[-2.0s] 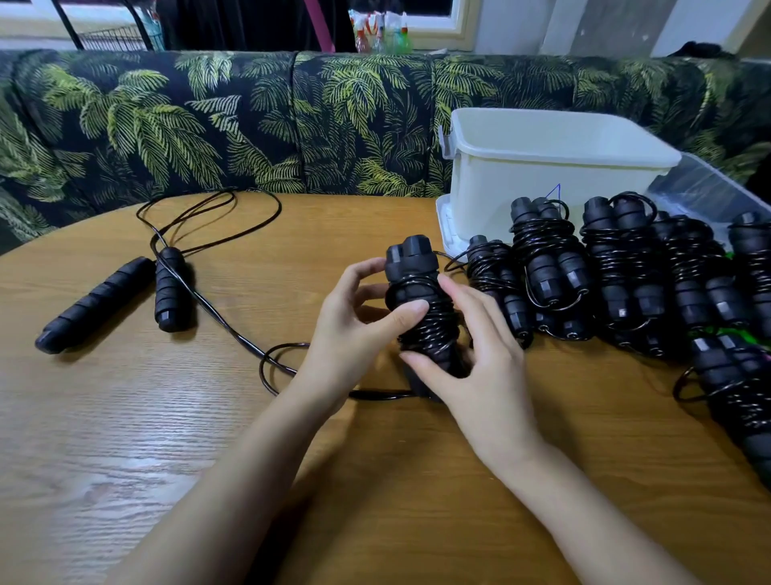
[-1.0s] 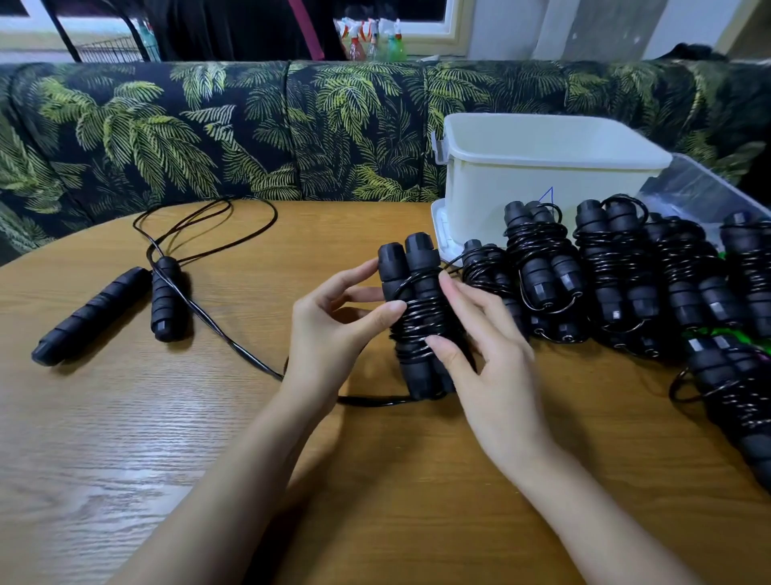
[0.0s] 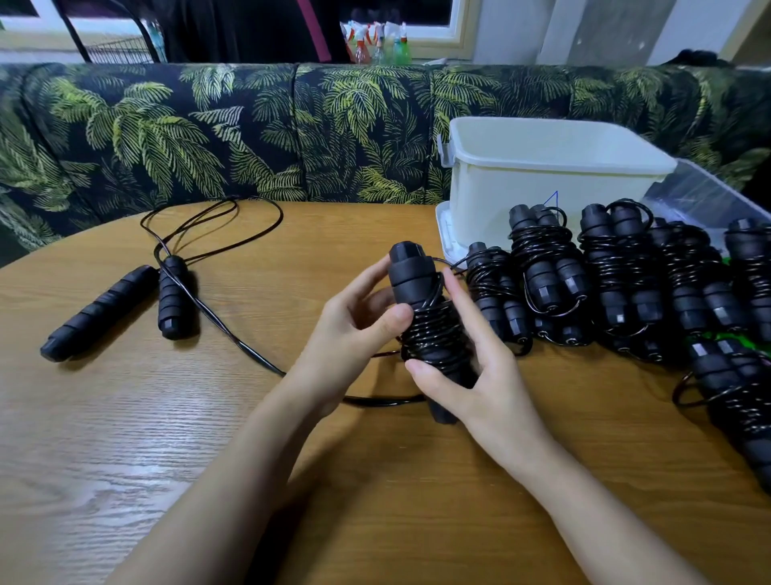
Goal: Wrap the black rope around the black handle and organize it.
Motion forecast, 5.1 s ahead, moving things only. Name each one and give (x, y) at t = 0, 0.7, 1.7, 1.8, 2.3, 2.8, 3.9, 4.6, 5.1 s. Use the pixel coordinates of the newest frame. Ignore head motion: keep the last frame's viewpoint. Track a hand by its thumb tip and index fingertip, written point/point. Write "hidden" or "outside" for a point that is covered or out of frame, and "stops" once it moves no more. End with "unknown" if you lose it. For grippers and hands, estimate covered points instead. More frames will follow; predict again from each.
black jump rope with foam handles: (431, 329) (434, 326) (479, 311) (480, 313) (462, 308) (441, 307) (442, 320) (425, 329) (433, 331)
left hand: (414, 309)/(400, 259) (413, 315)/(393, 255) (438, 342)/(401, 244) (433, 334)/(411, 247) (402, 299)/(403, 288) (402, 303)/(409, 282) (404, 291)/(373, 315) (379, 294)/(379, 300) (385, 270)/(383, 275)
right hand: (406, 366)/(439, 274) (422, 357)/(447, 269) (471, 314)/(493, 260) (472, 313)/(493, 261) (465, 312)/(483, 257) (471, 308)/(467, 262) (419, 360)/(438, 303) (418, 360)/(430, 288) (421, 368)/(441, 283)

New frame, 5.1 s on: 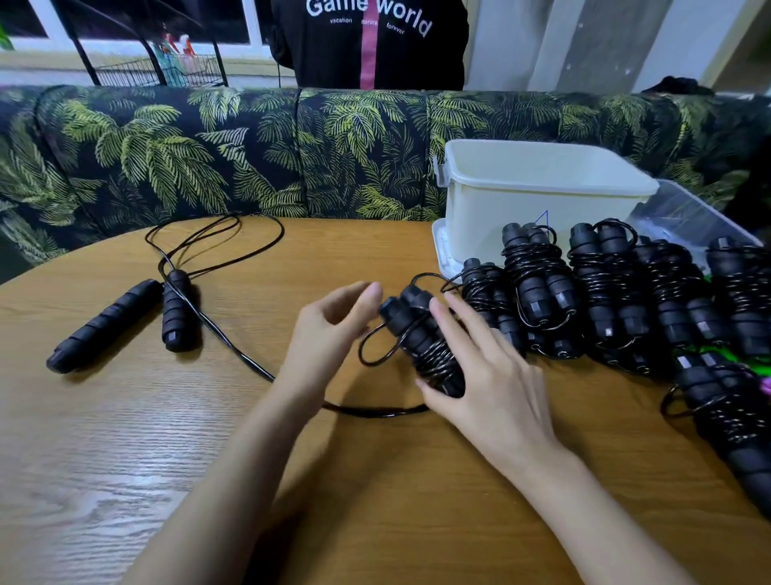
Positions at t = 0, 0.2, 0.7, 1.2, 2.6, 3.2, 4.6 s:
black jump rope with foam handles: (429, 344) (414, 356) (567, 381) (668, 413) hidden (661, 422) (661, 422)
black jump rope with foam handles: (147, 312) (147, 312) (147, 312) (147, 312) (141, 303) (175, 333) (191, 408)
left hand: (384, 285)/(381, 290) (379, 310)/(394, 304) (442, 349)/(443, 347) (529, 419)/(524, 400) (196, 317)/(158, 325) (203, 345)/(171, 364) (199, 351)/(191, 387)
right hand: (418, 379)/(436, 298) (405, 397)/(418, 309) (537, 407)/(566, 326) (634, 426)/(676, 358) (272, 273)/(268, 269) (362, 291)/(360, 284) (201, 432)/(230, 393)

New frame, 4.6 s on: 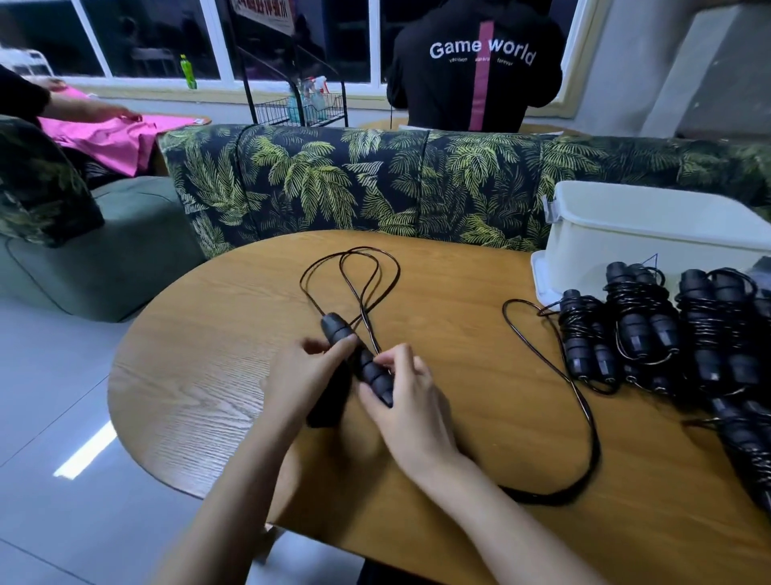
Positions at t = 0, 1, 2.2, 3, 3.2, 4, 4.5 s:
black jump rope with foam handles: (349, 365) (317, 368) (436, 397) (357, 360) (356, 360) (435, 399) (436, 400)
left hand: (360, 326)/(339, 354) (340, 358)/(295, 354) (418, 429)/(432, 365) (347, 394)/(343, 350) (346, 395)/(342, 348) (421, 433)/(432, 373) (415, 431)/(432, 376)
right hand: (354, 384)/(375, 361) (504, 355)/(498, 343) (491, 401)/(472, 376) (559, 334)/(550, 306) (573, 329)/(569, 301) (475, 410)/(473, 397) (493, 397)/(476, 360)

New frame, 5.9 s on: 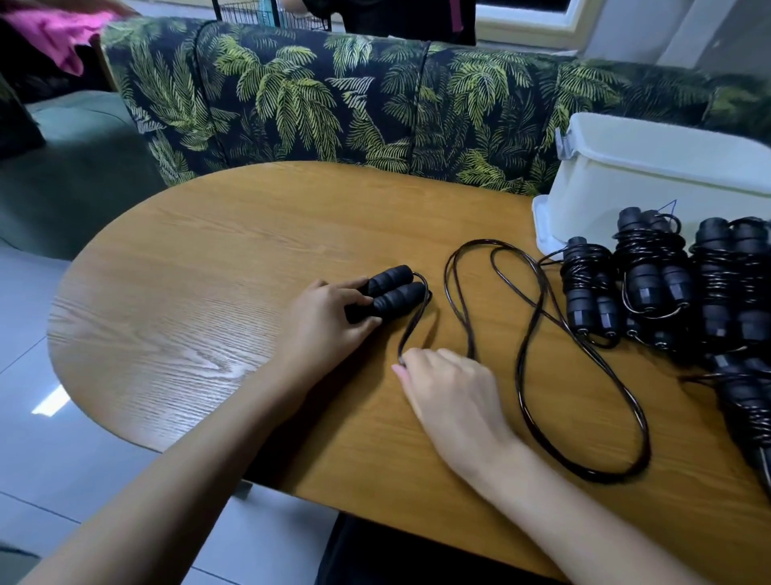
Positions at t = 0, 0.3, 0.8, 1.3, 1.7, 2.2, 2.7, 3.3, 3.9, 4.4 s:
black jump rope with foam handles: (381, 298) (381, 302) (378, 299) (380, 302) (426, 328) (415, 273) (446, 282) (428, 271) (467, 297) (443, 269)
left hand: (376, 316)/(371, 298) (404, 325)/(373, 298) (370, 327)/(370, 299) (376, 331)/(371, 305) (426, 361)/(427, 275) (394, 314)/(384, 229) (451, 340)/(434, 257) (441, 306)/(417, 226) (463, 341)/(438, 238) (466, 310)/(418, 238)
right hand: (397, 361)/(410, 375) (358, 385)/(376, 402) (449, 342)/(450, 349) (467, 319)/(468, 332) (416, 240)/(428, 258) (439, 338)/(429, 334) (444, 317)/(443, 310) (495, 329)/(493, 329) (468, 229)/(478, 258) (492, 352)/(480, 342)

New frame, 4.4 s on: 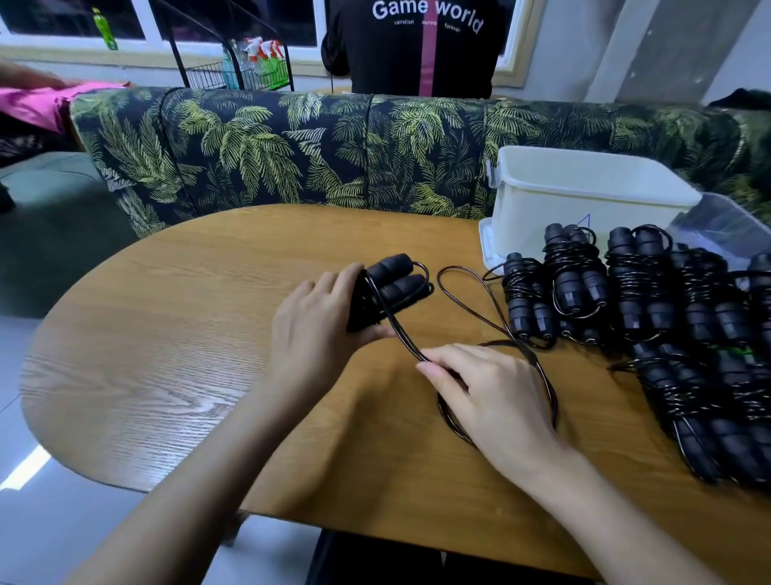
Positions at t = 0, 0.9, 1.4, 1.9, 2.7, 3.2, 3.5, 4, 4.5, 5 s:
black jump rope with foam handles: (382, 293) (358, 269) (411, 325) (410, 290) (422, 304) (430, 323) (498, 270) (517, 274) (496, 291) (499, 301)
left hand: (404, 326)/(362, 268) (372, 298)/(350, 247) (420, 363)/(397, 272) (430, 340)/(386, 262) (446, 335)/(415, 293) (462, 336)/(417, 338) (435, 221)/(465, 279) (489, 295)/(484, 268) (482, 307)/(473, 279) (483, 318)/(488, 286)
right hand: (425, 360)/(419, 353) (469, 345)/(478, 369) (414, 236)/(427, 262) (441, 310)/(433, 339) (430, 342)/(438, 338) (447, 349)/(433, 289) (509, 295)/(522, 248) (536, 280)/(514, 278) (510, 300)/(527, 248) (471, 335)/(503, 271)

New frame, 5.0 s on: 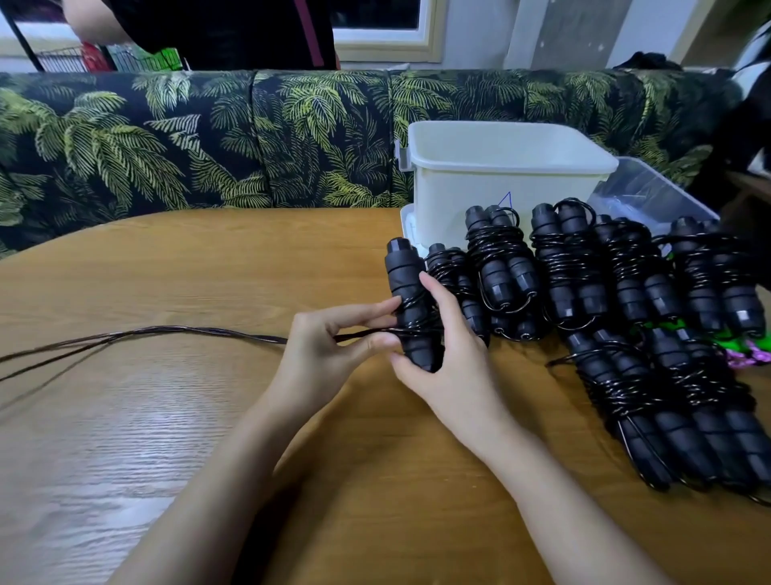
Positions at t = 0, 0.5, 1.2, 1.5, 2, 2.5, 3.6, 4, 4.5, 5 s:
black jump rope with foam handles: (414, 311) (406, 315) (388, 320) (395, 321) (390, 319) (406, 318) (378, 317) (396, 318) (396, 311) (382, 312)
left hand: (396, 337)/(397, 296) (386, 320)/(362, 274) (395, 321)/(359, 281) (379, 317)/(364, 278) (393, 316)/(360, 280) (403, 324)/(383, 284) (389, 318)/(355, 282) (379, 314)/(356, 280) (370, 311)/(360, 274) (384, 314)/(352, 284)
right hand: (389, 356)/(416, 273) (390, 347)/(416, 272) (386, 343)/(398, 275) (397, 334)/(410, 269) (391, 347)/(404, 277) (385, 357)/(419, 279) (352, 377)/(399, 276) (388, 350)/(427, 269) (393, 339)/(413, 282) (352, 373)/(404, 272)

